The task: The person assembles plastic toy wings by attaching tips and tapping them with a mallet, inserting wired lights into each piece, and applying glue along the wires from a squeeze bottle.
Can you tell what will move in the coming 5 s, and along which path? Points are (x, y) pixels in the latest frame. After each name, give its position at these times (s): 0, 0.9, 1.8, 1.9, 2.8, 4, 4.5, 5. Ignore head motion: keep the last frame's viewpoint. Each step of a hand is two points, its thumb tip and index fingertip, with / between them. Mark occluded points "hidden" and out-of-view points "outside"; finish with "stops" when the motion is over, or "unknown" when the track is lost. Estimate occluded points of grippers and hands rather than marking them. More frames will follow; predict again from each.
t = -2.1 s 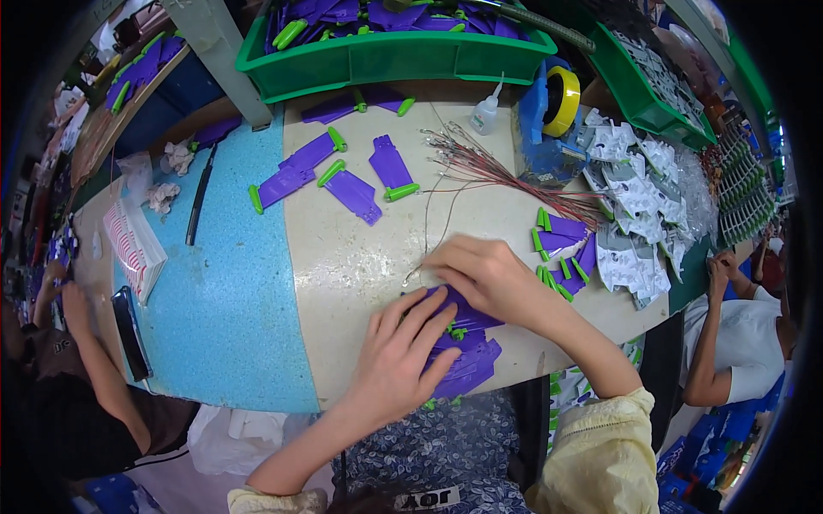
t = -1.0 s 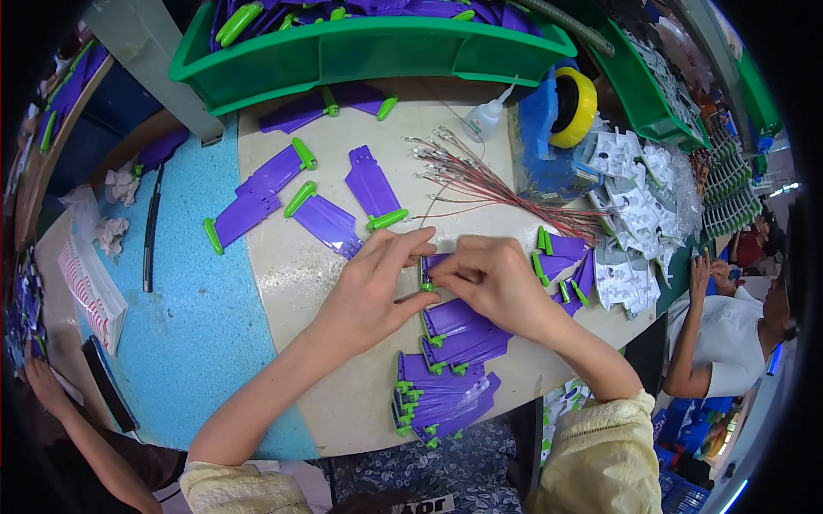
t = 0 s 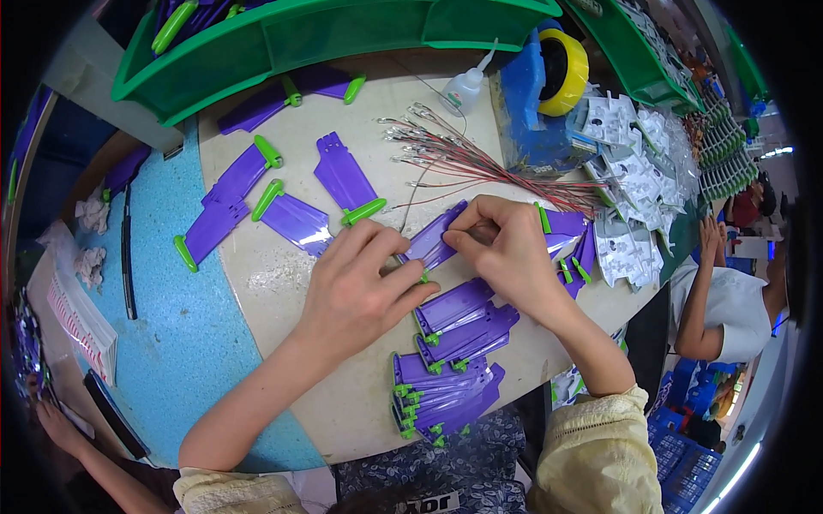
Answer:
purple toy wing with green tip: (433, 240) (430, 236) (429, 247) (425, 250) (391, 221) stops
purple toy wing with green tip: (454, 305) (454, 305) (454, 305) (454, 305) (441, 292) (429, 265) (431, 248) (425, 244)
thin red wire with light: (444, 236) (477, 206) (430, 250) (427, 252) (459, 209) (459, 209) hidden hidden
thin red wire with light: hidden hidden hidden hidden (448, 279) (421, 282) (449, 234) (475, 203)
left hand: (420, 285)/(401, 271) (418, 287)/(421, 244) (422, 283)/(407, 232) (425, 285)/(410, 231) (425, 317)/(417, 289) (421, 302)/(410, 258) (416, 302)/(391, 288) (410, 304)/(392, 280)
right hand: (456, 236)/(461, 234) (552, 187)/(556, 205) (451, 237)/(457, 228) (440, 242)/(447, 240) (484, 299)/(496, 296) (436, 291)/(419, 275) (454, 252)/(458, 247) (587, 154)/(586, 147)

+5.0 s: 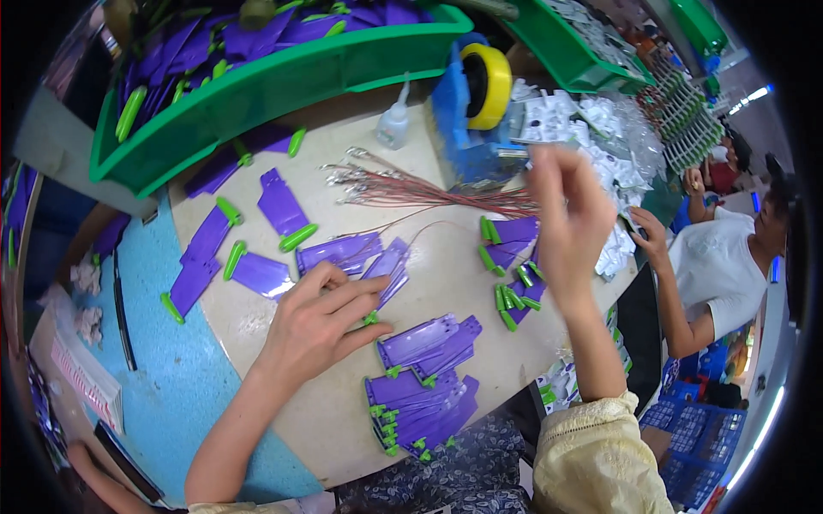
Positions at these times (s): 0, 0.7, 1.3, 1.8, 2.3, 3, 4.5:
purple toy wing with green tip: (339, 253) (339, 253) (339, 253) (349, 274) (314, 235) stops
purple toy wing with green tip: (385, 272) (388, 278) (381, 276) (379, 304) (357, 245) stops
purple toy wing with green tip: (417, 341) (417, 341) (417, 341) (417, 341) (389, 319) (390, 302) (399, 279)
thin red wire with light: (427, 227) (435, 226) (411, 243) (422, 230) (434, 216) stops
thin red wire with light: hidden hidden hidden (351, 229) (381, 310) (378, 310) (446, 242)
left hand: (383, 328)/(362, 309) (393, 324)/(387, 253) (391, 318)/(379, 301) (378, 330)/(358, 324) (392, 336)/(381, 294) (397, 329)/(381, 292) (397, 340)/(366, 325)
right hand: (526, 161)/(527, 153) (424, 309)/(401, 293) (422, 267)/(417, 254) (362, 223)/(361, 218) (401, 314)/(401, 303) (403, 316)/(393, 313) (531, 138)/(525, 153)

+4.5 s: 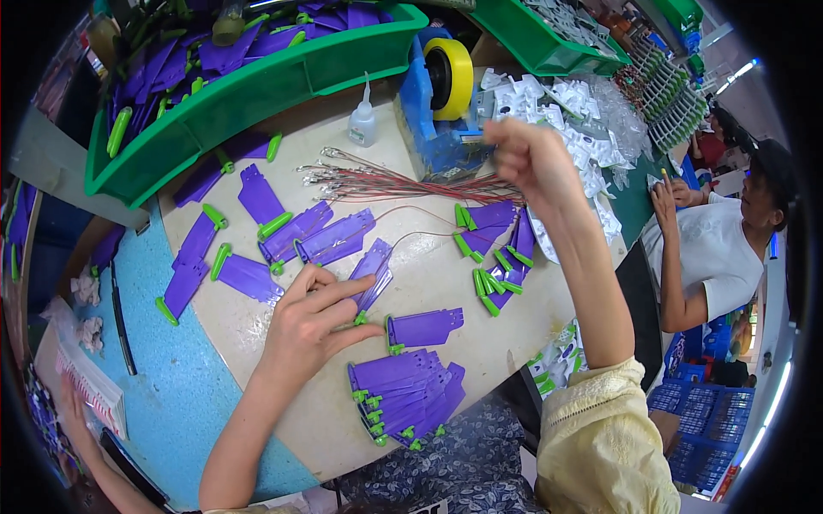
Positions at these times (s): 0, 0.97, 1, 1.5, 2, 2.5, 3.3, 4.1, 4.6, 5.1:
purple toy wing with green tip: (370, 274) (358, 267) (360, 266) (316, 238) stops
purple toy wing with green tip: (424, 328) (424, 328) (424, 328) (364, 291) (360, 287) (359, 277) (364, 266) (359, 268) (335, 293) (322, 247)
purple toy wing with green tip: hidden (348, 346) (348, 346) (348, 346) (348, 346) (348, 346) (348, 346) (348, 346) (348, 346) (361, 300)
thin red wire with light: (414, 234) (396, 248) (402, 250) hidden hidden hidden hidden hidden hidden hidden
thin red wire with light: hidden hidden hidden (399, 272) (393, 212) (389, 208) (404, 235) (410, 235) (423, 230) hidden
left hand: (375, 333)/(342, 321) (373, 315)/(373, 285) (374, 314)/(377, 284) (348, 318)/(342, 283) (358, 311)/(332, 261) (362, 313)/(342, 273) (368, 320)/(333, 315) (366, 318)/(354, 287) (369, 310)/(335, 262) (352, 333)/(359, 293)
right hand: (488, 123)/(484, 138) (376, 187)/(373, 174) (366, 171)/(363, 158) (387, 265)/(384, 258) (356, 286)/(355, 278) (377, 283)/(370, 278) (485, 114)/(485, 128) (379, 296)/(369, 285) (355, 295)/(363, 294) (386, 238)/(385, 226)

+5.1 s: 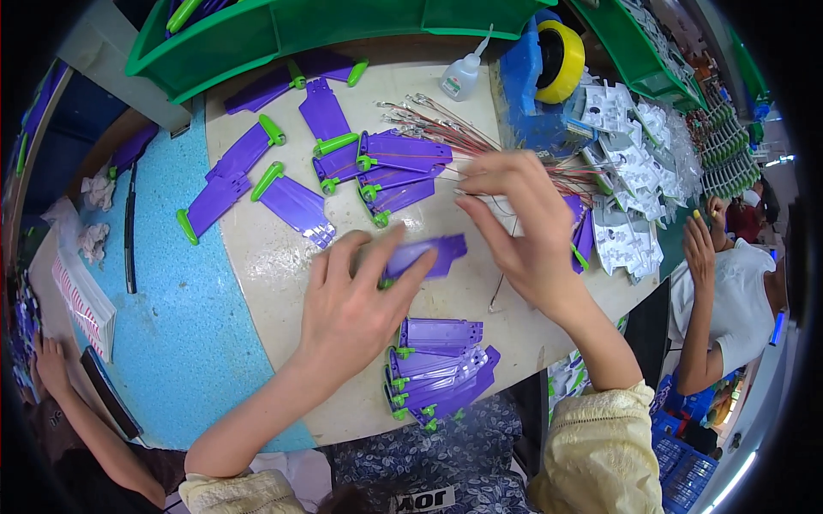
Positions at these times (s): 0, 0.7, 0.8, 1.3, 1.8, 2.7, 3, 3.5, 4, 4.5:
purple toy wing with green tip: (426, 258) (426, 252) (422, 250) (442, 229) (445, 228) (422, 217) (408, 208) stops
purple toy wing with green tip: (442, 333) (442, 333) (442, 333) (442, 333) (442, 333) (442, 333) (431, 266) (433, 276) (430, 268) (447, 245)
thin red wire with light: (463, 184) (416, 258) (417, 258) (455, 215) (482, 194) (478, 188) (480, 198) hidden hidden hidden
thin red wire with light: (498, 290) (498, 290) (498, 290) (498, 290) (498, 290) (498, 290) (467, 273) (421, 270) (417, 278) (460, 242)
left hand: (395, 291)/(417, 251) (427, 278)/(414, 222) (429, 281)/(419, 225) (423, 284)/(414, 262) (425, 286)/(396, 267) (400, 269)/(416, 243) (404, 296)/(413, 264) (429, 298)/(422, 239) (431, 297)/(419, 250) (432, 303)/(421, 284)
right hand: (467, 200)/(474, 186) (434, 274)/(427, 267) (440, 266)/(423, 259) (462, 220)/(467, 209) (576, 147)/(577, 165) (508, 299)/(486, 278) (463, 287)/(467, 276) (435, 275)/(435, 269) (443, 287)/(426, 269) (469, 236)/(475, 235)

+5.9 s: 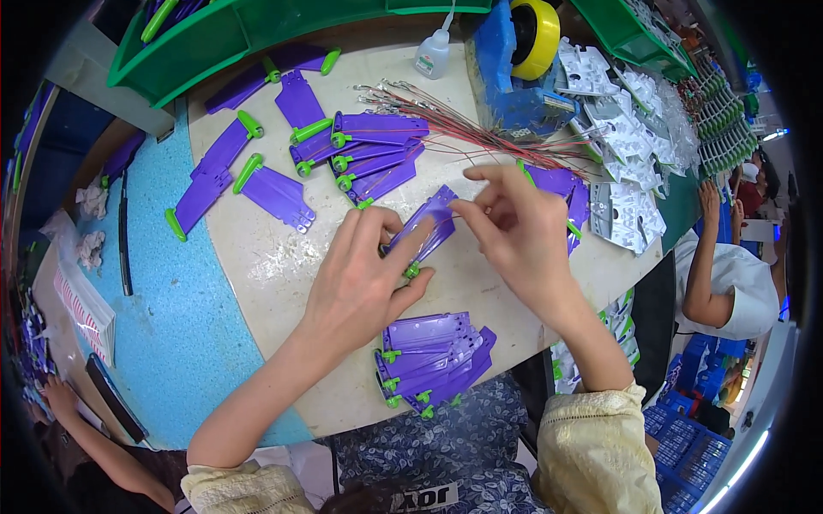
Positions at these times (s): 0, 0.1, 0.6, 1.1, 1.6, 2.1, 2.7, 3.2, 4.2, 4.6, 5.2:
purple toy wing with green tip: (426, 227) (411, 239) (417, 217) (365, 198) stops
purple toy wing with green tip: (427, 330) (427, 330) (427, 330) (419, 300) (404, 255) (422, 251) (418, 246) (422, 231) (422, 223) (426, 222) (395, 246)
thin red wire with light: (453, 213) (416, 243) (474, 212) hidden hidden hidden hidden hidden hidden hidden hidden
thin red wire with light: hidden hidden hidden (439, 164) (447, 194) (437, 201) (409, 261) (430, 243) (472, 222) (485, 221) (481, 207)
left hand: (421, 276)/(419, 226) (415, 275)/(410, 207) (410, 247)/(400, 164) (386, 291)/(395, 271) (405, 282)/(408, 220) (411, 277)/(402, 223) (417, 280)/(403, 224) (418, 279)/(401, 248) (408, 282)/(404, 246) (413, 272)/(411, 231) (419, 275)/(400, 207)
right hand: (460, 200)/(468, 194) (427, 229)/(437, 224) (413, 87)/(420, 84) (421, 141)/(430, 138) (421, 257)/(420, 252) (424, 265)/(422, 255) (428, 273)/(411, 260) (438, 228)/(449, 223) (542, 156)/(549, 172) (433, 263)/(416, 234) (409, 244)/(421, 243)

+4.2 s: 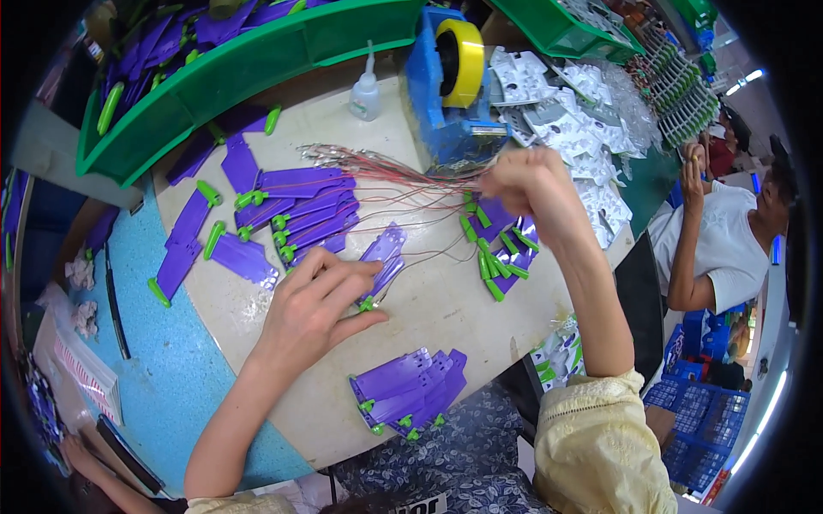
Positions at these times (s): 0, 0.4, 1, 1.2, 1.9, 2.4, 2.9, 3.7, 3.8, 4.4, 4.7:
purple toy wing with green tip: (381, 262) (383, 261) (358, 287) (361, 260) (361, 238) stops
purple toy wing with green tip: (391, 375) (391, 375) (391, 375) (391, 375) (369, 294) (361, 300) (374, 294) (392, 269) (394, 267) (388, 274) (388, 270)
thin red wire with light: (424, 256) (436, 253) (431, 240) (429, 236) (424, 222) (424, 222) hidden hidden hidden hidden hidden
thin red wire with light: hidden hidden hidden hidden (380, 299) (360, 291) (370, 303) (441, 255) (443, 254) (445, 259) (434, 227)
left hand: (378, 318)/(367, 286) (380, 308)/(370, 272) (387, 309)/(357, 252) (359, 303)/(336, 272) (376, 323)/(365, 272) (383, 316)/(357, 269) (385, 322)/(366, 283) (390, 325)/(362, 315) (390, 325)/(362, 315) (390, 316)/(384, 253) (388, 320)/(384, 287)
right hand: (487, 177)/(496, 193) (396, 297)/(378, 272) (372, 282)/(383, 280) (384, 274)/(381, 267) (393, 296)/(389, 289) (374, 302)/(371, 289) (397, 311)/(383, 303) (499, 105)/(495, 122) (506, 101)/(498, 117) (407, 312)/(388, 294) (405, 301)/(390, 282)

